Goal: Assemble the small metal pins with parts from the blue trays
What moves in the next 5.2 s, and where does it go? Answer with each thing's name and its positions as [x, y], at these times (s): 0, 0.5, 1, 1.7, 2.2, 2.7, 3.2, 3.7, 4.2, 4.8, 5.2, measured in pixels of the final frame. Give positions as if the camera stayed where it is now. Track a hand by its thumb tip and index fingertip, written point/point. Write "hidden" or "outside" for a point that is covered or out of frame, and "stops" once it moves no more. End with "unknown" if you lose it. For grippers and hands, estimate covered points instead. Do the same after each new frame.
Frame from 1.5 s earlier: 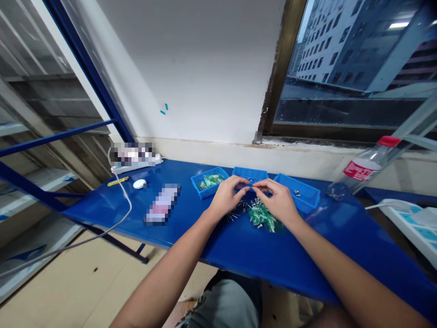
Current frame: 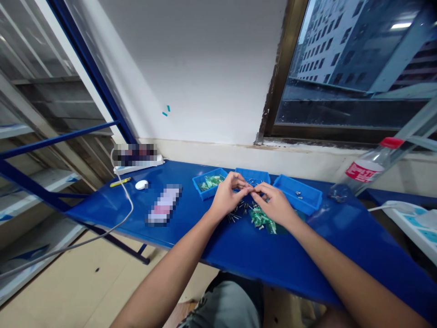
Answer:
left hand: [252, 189]/[243, 183] [251, 190]/[249, 181] [247, 203]/[251, 199] [245, 202]/[248, 200] [244, 202]/[246, 202] [244, 202]/[248, 194] [243, 198]/[247, 193] [237, 186]/[241, 177] [244, 189]/[246, 181] [247, 190]/[252, 186] [248, 190]/[248, 188]
right hand: [253, 193]/[251, 196] [260, 185]/[260, 186] [265, 180]/[263, 190] [262, 183]/[261, 193] [261, 184]/[261, 194] [260, 184]/[260, 194] [260, 185]/[261, 194] [241, 213]/[240, 210] [248, 206]/[244, 208] [256, 193]/[252, 193] [252, 192]/[253, 190]

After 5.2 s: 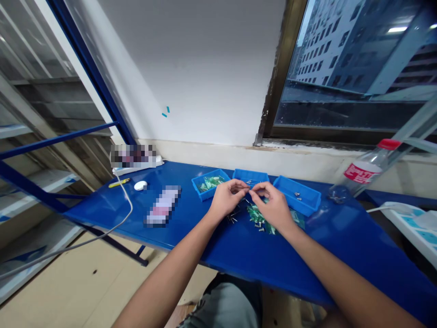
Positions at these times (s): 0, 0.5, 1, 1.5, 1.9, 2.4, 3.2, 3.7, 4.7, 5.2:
left hand: [248, 191]/[247, 189] [250, 190]/[242, 188] [253, 192]/[250, 177] [240, 180]/[241, 176] [236, 177]/[238, 174] [237, 178]/[238, 174] [253, 191]/[247, 178] [253, 191]/[243, 179] [249, 189]/[246, 181] [250, 189]/[250, 184]
right hand: [252, 193]/[253, 191] [254, 190]/[253, 191] [252, 193]/[252, 194] [259, 184]/[254, 188] [246, 200]/[243, 200] [243, 208]/[235, 204] [255, 189]/[260, 180] [255, 189]/[256, 187] [256, 187]/[256, 186] [256, 187]/[258, 182]

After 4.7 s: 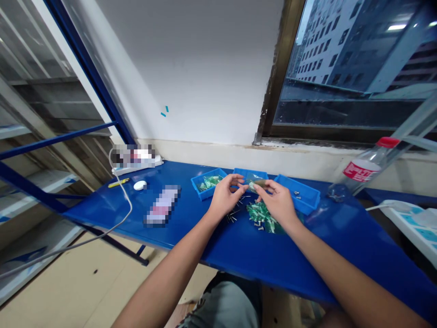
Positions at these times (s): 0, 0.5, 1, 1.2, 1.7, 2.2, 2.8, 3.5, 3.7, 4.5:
small green plastic bag: [257, 185] [245, 184] [249, 185] [248, 185] [218, 178] stops
left hand: [249, 188]/[245, 180] [249, 188]/[249, 184] [251, 191]/[246, 183] [246, 188]/[245, 181] [220, 182]/[221, 186] [246, 190]/[251, 188] [246, 187]/[250, 187] [242, 192]/[251, 188] [248, 193]/[253, 189] [246, 194]/[249, 188]
right hand: [255, 186]/[255, 185] [255, 186]/[258, 181] [253, 189]/[252, 187] [253, 188]/[254, 182] [241, 208]/[237, 204] [245, 206]/[239, 204] [244, 203]/[239, 204] [249, 192]/[251, 190] stops

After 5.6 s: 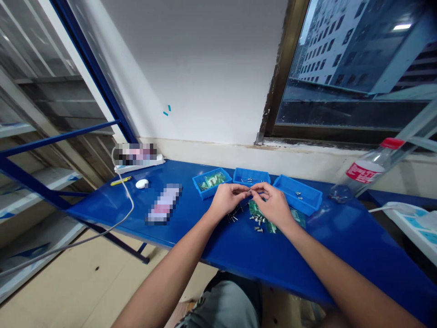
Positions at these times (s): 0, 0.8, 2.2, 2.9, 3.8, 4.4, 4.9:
small metal pin: [250, 190] [259, 183] hidden hidden hidden hidden hidden
left hand: [250, 195]/[250, 192] [249, 196]/[251, 193] [252, 189]/[251, 183] [249, 191]/[246, 184] [250, 190]/[241, 181] [247, 187]/[244, 178] [238, 179]/[241, 178]
right hand: [253, 192]/[251, 190] [264, 188]/[258, 183] [254, 194]/[253, 185] [252, 193]/[251, 193] [254, 192]/[254, 194] [255, 188]/[253, 190] [247, 199]/[246, 197]

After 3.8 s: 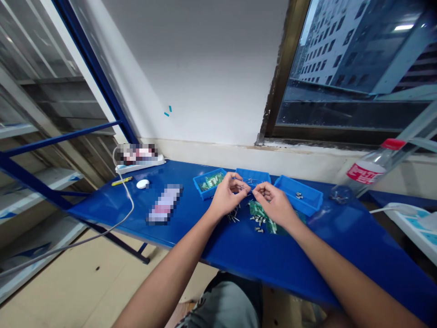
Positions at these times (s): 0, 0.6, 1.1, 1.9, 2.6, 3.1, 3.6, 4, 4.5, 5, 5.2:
small metal pin: hidden hidden hidden hidden [250, 190] [251, 188] [251, 190] [249, 192] [251, 189] [260, 183] hidden
left hand: [251, 190]/[242, 181] [248, 187]/[245, 178] [239, 179]/[242, 178] [242, 181]/[244, 180] [248, 192]/[252, 189] [251, 191]/[252, 192] [251, 195]/[253, 192] [247, 195]/[250, 192] [248, 193]/[249, 186] [246, 189]/[247, 185] [257, 200]/[258, 197]
right hand: [254, 193]/[255, 194] [255, 189]/[254, 191] [248, 200]/[247, 197] [245, 204]/[241, 207] [253, 192]/[253, 192] [252, 192]/[254, 188] [253, 192]/[253, 191] [249, 194]/[253, 192] [251, 193]/[254, 188] [266, 186]/[264, 185] [275, 184]/[269, 178]

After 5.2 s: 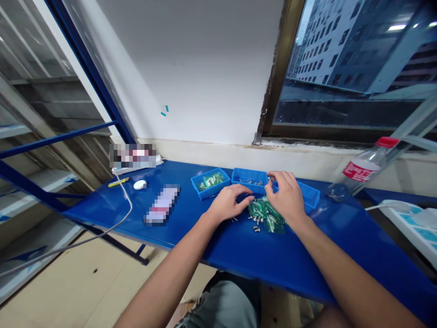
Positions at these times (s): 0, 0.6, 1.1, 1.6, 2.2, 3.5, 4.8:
small green plastic bag: [257, 208] [255, 202] [256, 185] [244, 185] [251, 186] [242, 184] hidden
left hand: [254, 199]/[255, 196] [256, 211]/[256, 197] [250, 191]/[245, 175] [246, 189]/[244, 174] [250, 189]/[245, 190] [247, 187]/[246, 185] [227, 179]/[230, 177]
right hand: [272, 183]/[266, 177] [267, 183]/[267, 180] [253, 190]/[257, 187] [251, 191]/[252, 182] [254, 188]/[256, 185] [252, 190]/[251, 186] [250, 203]/[247, 204]

